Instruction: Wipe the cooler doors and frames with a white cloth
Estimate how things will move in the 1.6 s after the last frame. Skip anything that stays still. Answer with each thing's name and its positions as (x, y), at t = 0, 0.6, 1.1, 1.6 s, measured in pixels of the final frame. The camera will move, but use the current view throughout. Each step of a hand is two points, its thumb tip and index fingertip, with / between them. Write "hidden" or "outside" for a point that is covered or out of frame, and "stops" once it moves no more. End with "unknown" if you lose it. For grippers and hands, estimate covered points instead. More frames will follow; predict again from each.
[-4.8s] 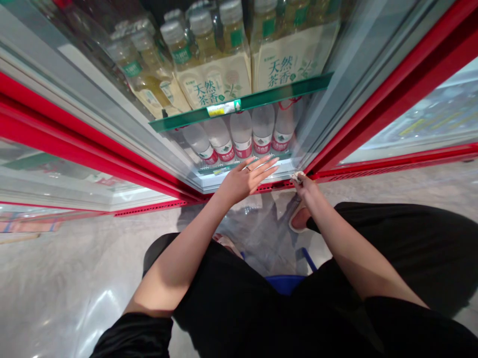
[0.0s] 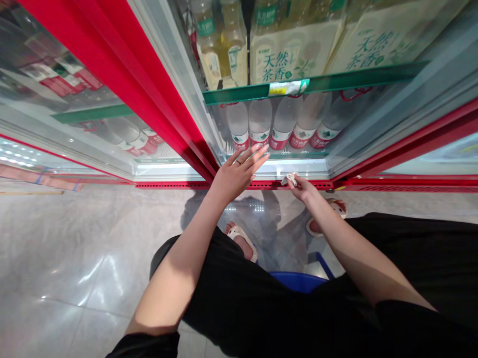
white cloth: hidden (283, 179) (267, 179) (262, 180)
left hand: (248, 176)/(268, 155) (246, 174)/(264, 154) (246, 175)/(264, 153) (240, 176)/(257, 156)

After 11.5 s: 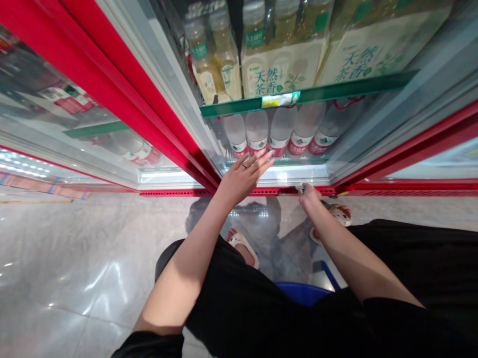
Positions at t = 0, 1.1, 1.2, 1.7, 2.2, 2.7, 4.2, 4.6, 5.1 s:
white cloth: (302, 188) (325, 184) (347, 178) (391, 148) (351, 123) (377, 20) hidden hidden hidden
left hand: (254, 178)/(272, 160) (263, 178)/(285, 163) (264, 177)/(285, 163) (281, 168)/(305, 152) (280, 164)/(305, 146) (278, 158)/(301, 136) unknown
right hand: (307, 174)/(306, 177) (329, 173)/(330, 175) (340, 173)/(349, 171) (366, 151)/(391, 137) (327, 148)/(332, 125) (348, 87)/(343, 46) unknown

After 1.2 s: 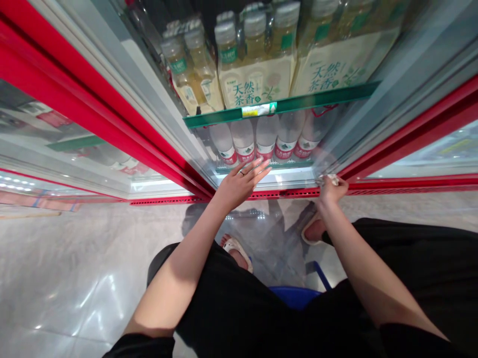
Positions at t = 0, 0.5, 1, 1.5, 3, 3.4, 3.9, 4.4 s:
white cloth: (330, 180) (363, 152) (326, 130) (332, 42) hidden hidden hidden hidden
left hand: (249, 184)/(269, 169) (264, 175)/(284, 158) (262, 171)/(283, 153) (259, 165)/(277, 145) unknown
right hand: (324, 175)/(332, 173) (342, 155)/(362, 141) (306, 153)/(309, 132) (315, 99)/(305, 64) unknown

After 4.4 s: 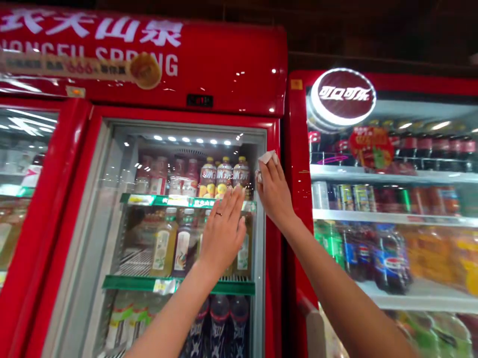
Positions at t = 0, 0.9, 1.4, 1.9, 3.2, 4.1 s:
white cloth: (267, 160) (271, 133) (274, 161) (274, 193) (317, 212) (315, 191)
left hand: (239, 217)/(245, 188) (248, 161)/(256, 142) (248, 197)/(258, 172) (245, 230)/(254, 204) (290, 252)/(310, 227) (298, 250)/(285, 225)
right hand: (259, 178)/(256, 156) (266, 152)/(266, 128) (267, 184)/(268, 156) (266, 217)/(269, 187) (312, 229)/(309, 206) (313, 210)/(318, 189)

